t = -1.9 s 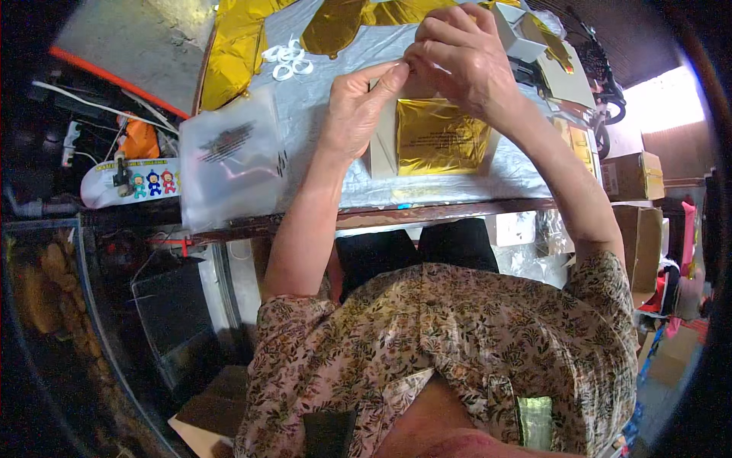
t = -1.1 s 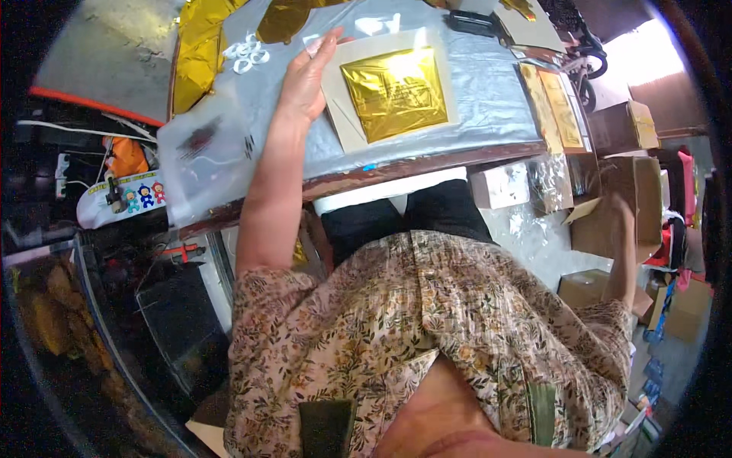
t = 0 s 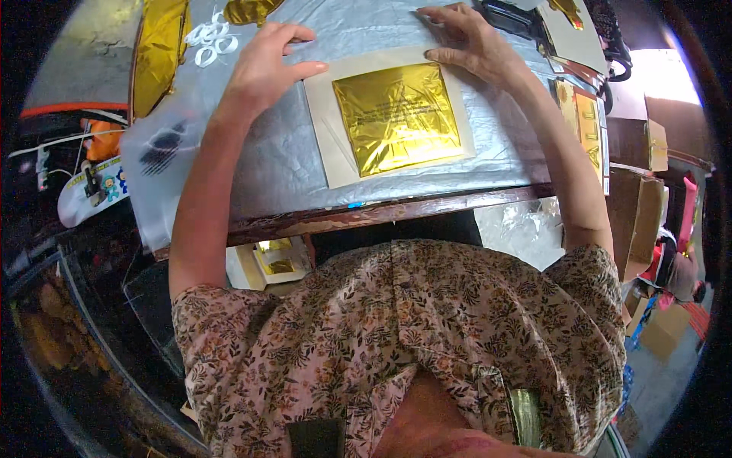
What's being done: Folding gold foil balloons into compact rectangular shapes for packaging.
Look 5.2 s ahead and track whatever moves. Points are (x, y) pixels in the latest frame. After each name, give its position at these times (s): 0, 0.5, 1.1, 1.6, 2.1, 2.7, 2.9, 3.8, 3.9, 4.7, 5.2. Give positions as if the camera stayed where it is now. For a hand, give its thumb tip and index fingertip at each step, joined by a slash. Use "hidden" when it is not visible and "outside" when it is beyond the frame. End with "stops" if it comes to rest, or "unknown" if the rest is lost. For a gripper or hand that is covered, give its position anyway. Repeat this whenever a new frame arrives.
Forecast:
clear bag with folded gold balloons and card: (396, 118) (394, 121) (397, 119) (389, 120) (399, 111) (389, 101) (388, 99) (395, 99) (391, 102) (401, 149) (404, 151)
left hand: (318, 62)/(308, 35) (320, 67)/(316, 61) (313, 76)/(327, 65) (307, 93)/(334, 64) (280, 100)/(314, 71) (268, 94)/(306, 63) (280, 104)/(286, 87) (359, 132)/(308, 120) (355, 132)/(313, 112) (314, 192)/(328, 175) (311, 204)/(325, 179)
right hand: (434, 42)/(429, 21) (433, 59)/(429, 37) (444, 59)/(432, 47) (397, 83)/(383, 47) (426, 82)/(420, 43) (426, 78)/(425, 35) (427, 73)/(436, 29) (447, 93)/(464, 88) (448, 90)/(464, 85) (489, 128)/(468, 119) (489, 138)/(471, 131)

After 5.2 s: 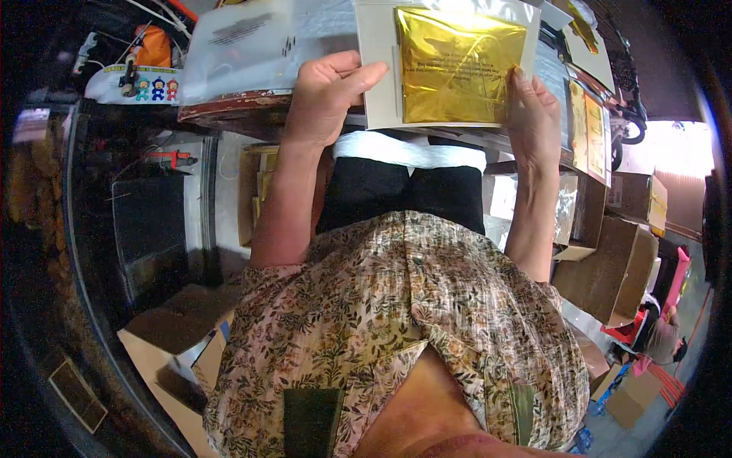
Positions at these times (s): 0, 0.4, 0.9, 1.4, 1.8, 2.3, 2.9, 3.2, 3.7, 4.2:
clear bag with folded gold balloons and card: (453, 66) (450, 70) (449, 72) (441, 67) (422, 75) (281, 163) (299, 176) (282, 181) (320, 112) (320, 112)
left hand: (378, 66)/(391, 61) (385, 72)/(390, 61) (387, 81)/(391, 66) (385, 82)/(387, 60) (376, 83)/(373, 72) (241, 178)/(232, 162) (301, 209)/(296, 200) (284, 191)/(276, 186) outside outside
right hand: (515, 73)/(502, 70) (516, 77)/(503, 74) (511, 79)/(498, 73) (504, 74)/(491, 68) (486, 69)/(470, 66) (358, 111)/(346, 112) (431, 153)/(423, 159) (456, 165)/(447, 169) (509, 69)/(502, 50) (503, 68)/(498, 54)

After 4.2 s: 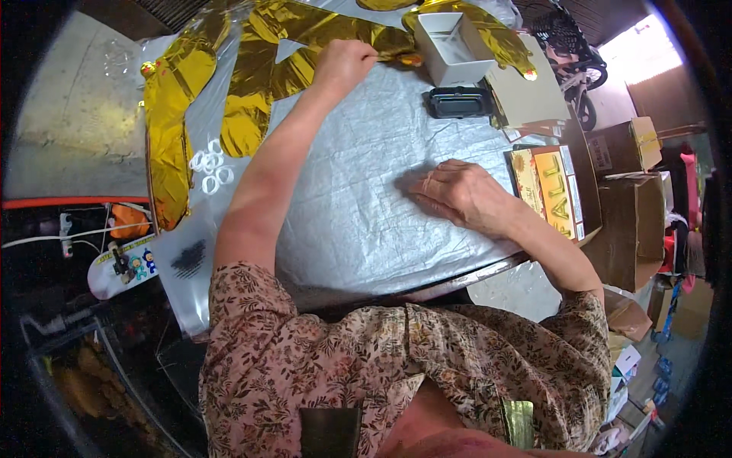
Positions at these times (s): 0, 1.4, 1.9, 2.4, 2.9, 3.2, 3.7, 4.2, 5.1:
gold foil letter A balloon: (303, 63) (285, 64) (262, 44) (229, 61) (132, 85) (140, 172) (325, 230) (352, 242) (231, 238)
gold foil letter L balloon: (169, 114) (169, 114) (169, 114) (169, 114) (169, 114) (169, 114) (169, 114) (169, 114) (181, 155)
left hand: (373, 58)/(373, 53) outside (176, 26)/(184, 16) (153, 34)/(164, 23) unknown
right hand: (425, 203)/(415, 187) (346, 59)/(350, 49) (330, 52)/(329, 39) (283, 81)/(277, 55) (287, 83)/(284, 55) (280, 59)/(281, 67) (403, 142)/(404, 146) (427, 133)/(427, 108) (299, 178)/(271, 155)

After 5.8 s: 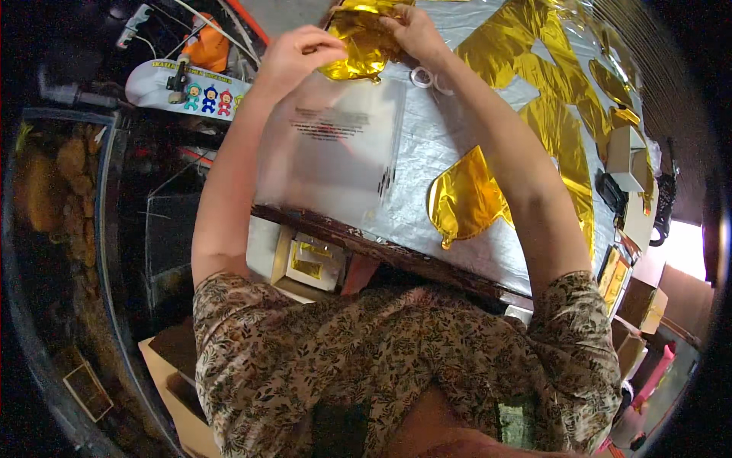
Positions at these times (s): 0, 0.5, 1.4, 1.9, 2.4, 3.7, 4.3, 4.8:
gold foil letter L balloon: (360, 34) (356, 41) (361, 9) outside hidden (487, 196) (477, 195) (477, 195)
left hand: (336, 52)/(333, 37) (340, 66)/(334, 58) outside (388, 19)/(383, 6) (490, 48)/(493, 82) (441, 188)/(437, 186) (456, 84)/(469, 75) (457, 87)/(471, 76)
right hand: (374, 24)/(375, 19) (372, 25)/(364, 18) (366, 23)/(372, 34) outside unknown

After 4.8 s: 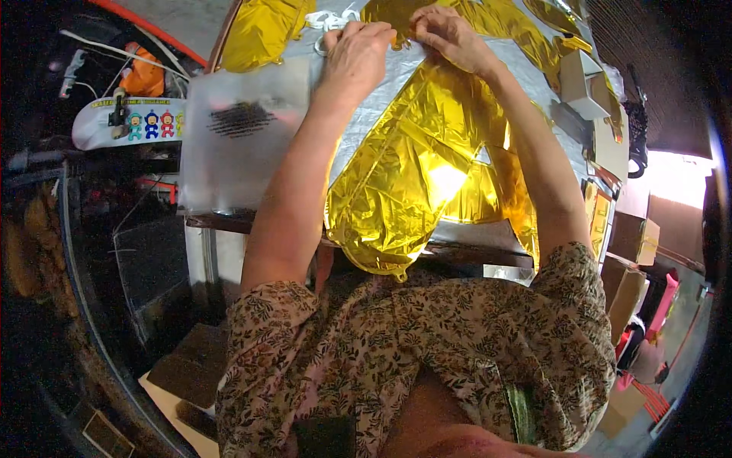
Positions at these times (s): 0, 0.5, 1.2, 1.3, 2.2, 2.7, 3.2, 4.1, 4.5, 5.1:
gold foil letter L balloon: (412, 155) (412, 155) (412, 155) (412, 155) (428, 146) (424, 142) (415, 134) (424, 128) stops
left hand: (377, 47)/(392, 32) (371, 45)/(385, 32) (379, 35)/(386, 22) (372, 32)/(376, 15) (365, 187)/(337, 157) (358, 188)/(335, 156) (338, 192)/(321, 173) (395, 199)/(396, 163) (405, 207)/(405, 174) (395, 199)/(395, 168)
right hand: (417, 32)/(420, 30) (404, 42)/(400, 33) (618, 272)/(615, 270) (582, 316)/(579, 312) (504, 165)/(514, 131) (494, 130)/(501, 92) (487, 106)/(487, 76) (485, 108)/(485, 77) (491, 105)/(489, 77) (492, 104)/(491, 78)

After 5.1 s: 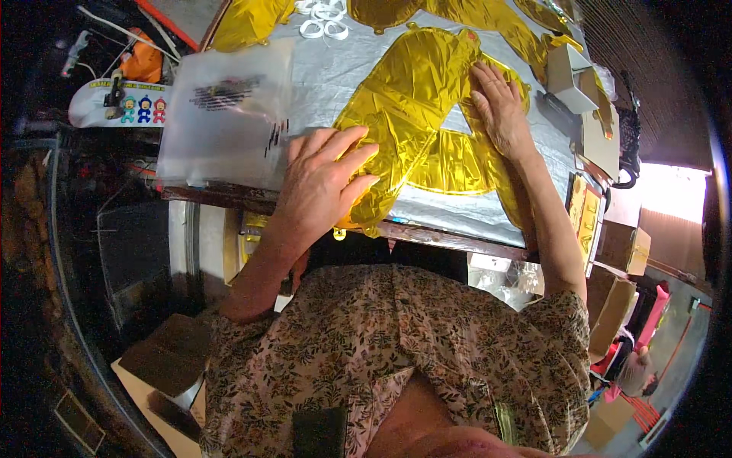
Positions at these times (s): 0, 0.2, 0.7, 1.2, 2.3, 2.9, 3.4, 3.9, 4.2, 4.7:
gold foil letter L balloon: (400, 114) (402, 109) (363, 88) stops
gold foil letter F balloon: (565, 40) (565, 40) (565, 40) (562, 54) (562, 68) (554, 44) outside (485, 12) (469, 55) (462, 102)
left hand: (369, 180)/(370, 149) (368, 178)/(369, 147) (492, 141)/(505, 122) (596, 124)/(593, 123) (612, 88)/(603, 80) (619, 49)/(613, 47) unknown
right hand: (476, 94)/(475, 69) (476, 95)/(477, 68) (527, 141)/(530, 111) (584, 242)/(586, 224) (608, 115)/(614, 102) (611, 93)/(616, 83) (574, 87)/(576, 76) (616, 86)/(585, 67) (566, 120)/(512, 118) (515, 179)/(525, 190)

